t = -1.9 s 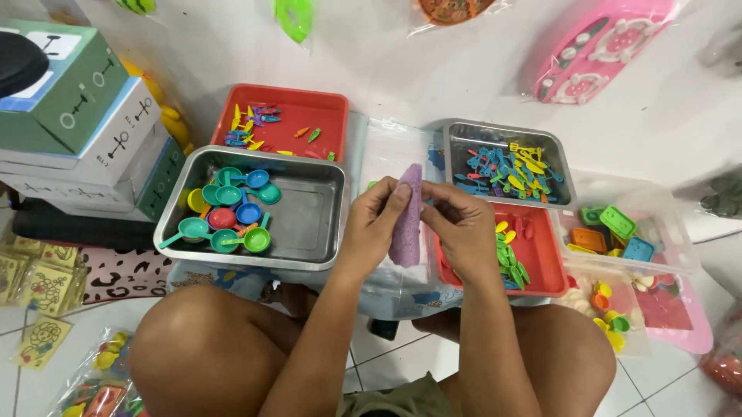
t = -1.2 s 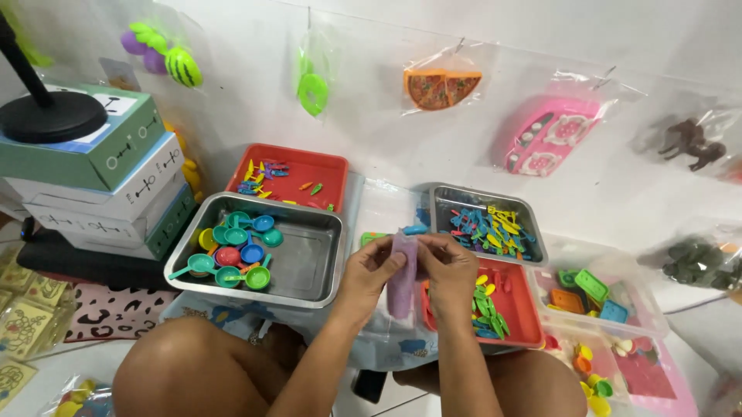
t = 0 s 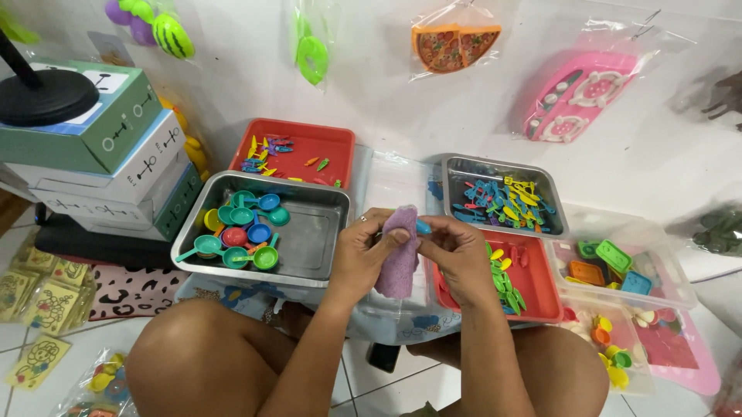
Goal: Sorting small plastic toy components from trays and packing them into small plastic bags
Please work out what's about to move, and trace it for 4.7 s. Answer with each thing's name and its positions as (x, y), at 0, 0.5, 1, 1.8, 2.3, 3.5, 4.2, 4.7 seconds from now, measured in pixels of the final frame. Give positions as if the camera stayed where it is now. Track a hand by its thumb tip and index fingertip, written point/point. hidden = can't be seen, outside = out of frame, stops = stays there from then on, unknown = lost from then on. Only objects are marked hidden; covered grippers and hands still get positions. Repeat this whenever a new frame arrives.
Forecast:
purple and grey cloth: (399, 255) (400, 245) (365, 227) (447, 214) (441, 219) (425, 218) (408, 237) (406, 239)
small blue toy piece: (423, 227) (420, 216) (431, 213) (381, 252) stops
left hand: (412, 235)/(409, 232) (399, 220)/(410, 227) (324, 200)/(355, 200) (360, 160)/(360, 154) (277, 140)/(276, 138) (412, 230)/(411, 219) (392, 239)/(398, 229) (393, 238)/(397, 235)
right hand: (415, 246)/(422, 220) (407, 241)/(416, 213) (429, 234)/(431, 220) (462, 205)/(460, 205) (457, 215)/(454, 210) (446, 220)/(440, 237) (404, 240)/(412, 232) (408, 244)/(408, 241)

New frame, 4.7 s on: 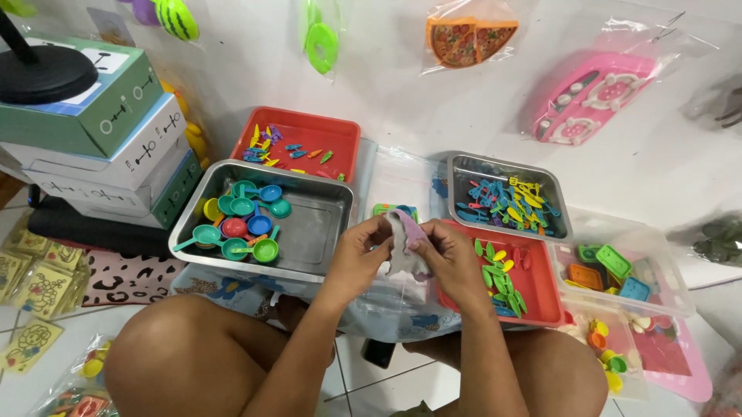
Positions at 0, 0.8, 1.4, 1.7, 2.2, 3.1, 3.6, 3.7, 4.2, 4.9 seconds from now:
purple and grey cloth: (407, 244) (433, 223) (395, 225) (396, 234) (404, 233) (465, 220) (471, 216) (471, 213) (454, 218) (442, 220)
small red toy piece: hidden (393, 239) (389, 215) (382, 214) (390, 218) (401, 224) (397, 236) stops
blue toy pan: (270, 193) (270, 193) (270, 193) (270, 193) (270, 193) (270, 193) (270, 193) (270, 193) (266, 185) (316, 185)
left hand: (394, 242)/(398, 239) (393, 223)/(392, 220) (388, 222)/(385, 221) (379, 214)/(375, 213) (389, 229)/(388, 222) (395, 238)/(398, 216) (391, 223)/(394, 209) (366, 208)/(370, 197) (254, 192)/(255, 188) (313, 190)/(314, 179)
right hand: (409, 249)/(409, 247) (459, 217)/(450, 222) (380, 272)/(390, 220) (420, 225)/(404, 235) (405, 242)/(411, 222) (516, 212)/(483, 208) (505, 213)/(485, 202) (496, 212)/(482, 199) (473, 213)/(464, 205) (454, 209)/(450, 214)

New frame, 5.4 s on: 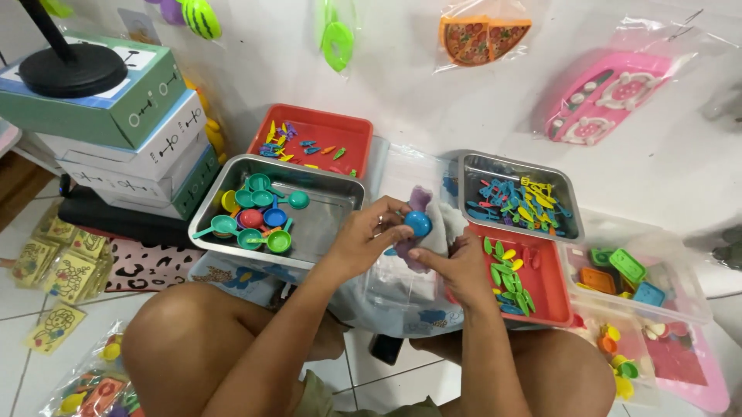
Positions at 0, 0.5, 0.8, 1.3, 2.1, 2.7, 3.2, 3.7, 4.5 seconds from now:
purple and grey cloth: (424, 229) (417, 229) (428, 236) (429, 239) (422, 278) (414, 262) (427, 257) (428, 261) (448, 246)
blue toy pan: (417, 224) (385, 212) (395, 226) (391, 228) (388, 232) (386, 235) (393, 247) (394, 248) (430, 235)
left hand: (410, 232)/(411, 213) (413, 222)/(399, 218) (412, 234)/(416, 221) (402, 234)/(411, 224) (420, 248)/(424, 256) (414, 235)/(414, 234) (416, 251)/(417, 260) (421, 257)/(423, 248) (425, 241)/(423, 224)
right hand: (409, 259)/(423, 232) (421, 236)/(425, 225) (454, 210)/(441, 229) (457, 220)/(450, 222) (437, 259)/(449, 249) (422, 270)/(431, 242) (414, 267)/(433, 216) (417, 270)/(426, 264) (422, 248)/(448, 202)

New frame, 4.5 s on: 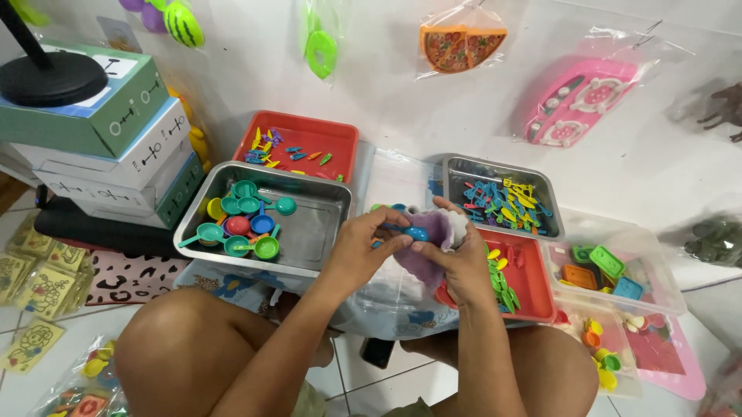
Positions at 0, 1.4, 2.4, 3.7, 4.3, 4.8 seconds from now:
purple and grey cloth: (434, 246) (433, 245) (415, 248) (394, 233) (402, 245) (482, 233)
blue toy pan: (415, 234) (414, 235) (408, 217) hidden (386, 220) (398, 229)
left hand: (411, 241)/(409, 224) (411, 244)/(401, 237) (396, 223)/(401, 195) (384, 214)/(377, 193) (384, 211)/(384, 205) (393, 220)/(394, 218)
right hand: (408, 248)/(433, 202) (410, 249)/(446, 196) (414, 237)/(442, 190) (398, 237)/(401, 216) (394, 234)/(400, 233) (498, 218)/(505, 220)

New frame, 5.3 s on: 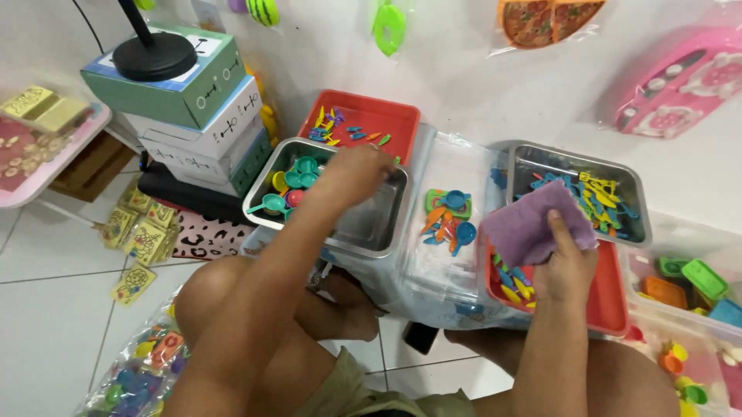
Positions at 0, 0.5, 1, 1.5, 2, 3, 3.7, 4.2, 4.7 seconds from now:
purple and grey cloth: (533, 225) (487, 225) (506, 212) (513, 159) (512, 152) stops
clear plastic bag: (450, 218) (450, 218) (450, 218) (450, 218) (450, 218) (450, 246) (456, 238) (465, 194) (483, 172)
left hand: (381, 175)/(389, 174) (455, 219)/(452, 154) (447, 190)/(451, 148) (420, 195)/(425, 174) (421, 215)/(433, 203) (432, 244)/(452, 209) (450, 218)/(453, 215) (442, 148)/(448, 139) (466, 173)/(472, 164)
right hand: (553, 214)/(566, 215) (495, 205)/(501, 212) (520, 189)/(524, 195) (547, 157)/(587, 146) (427, 303)/(434, 268) (465, 244)/(460, 241) (462, 233)/(459, 220) (511, 194)/(489, 200) (488, 184)/(485, 175)

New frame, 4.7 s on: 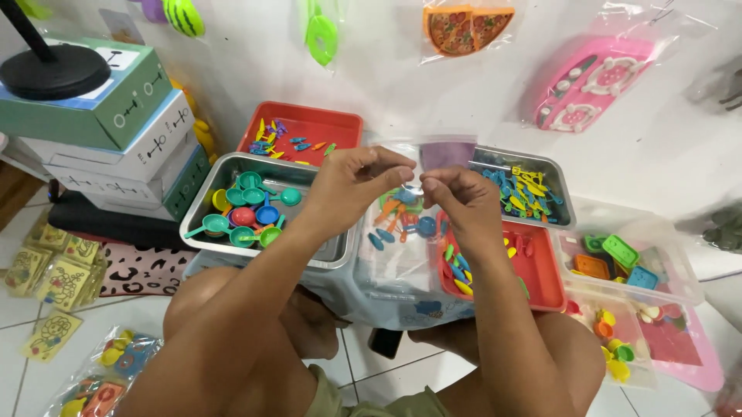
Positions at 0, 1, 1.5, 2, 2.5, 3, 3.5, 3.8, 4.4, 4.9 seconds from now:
clear plastic bag: (420, 174) (421, 169) (386, 168) (382, 166) (397, 198) (422, 166) (418, 190) (418, 205) (418, 223) (435, 225)
green toy stove: (398, 202) (398, 202) (394, 197) (408, 167) (410, 195) (424, 173) (517, 157) (501, 166) (468, 178) (453, 181)
left hand: (405, 176)/(409, 167) (388, 163)/(390, 156) (358, 160)/(359, 154) (356, 150)/(358, 145) (392, 171)/(396, 173) (407, 174)/(409, 144) (408, 198)/(412, 174) (418, 209)/(423, 186) stops
right hand: (427, 184)/(424, 176) (455, 167)/(466, 155) (420, 213)/(407, 170) (434, 179)/(415, 138) (439, 215)/(445, 149) (431, 188)/(446, 174) (519, 172)/(559, 142) (486, 175)/(523, 150) (468, 179)/(502, 140) (460, 173)/(476, 149)

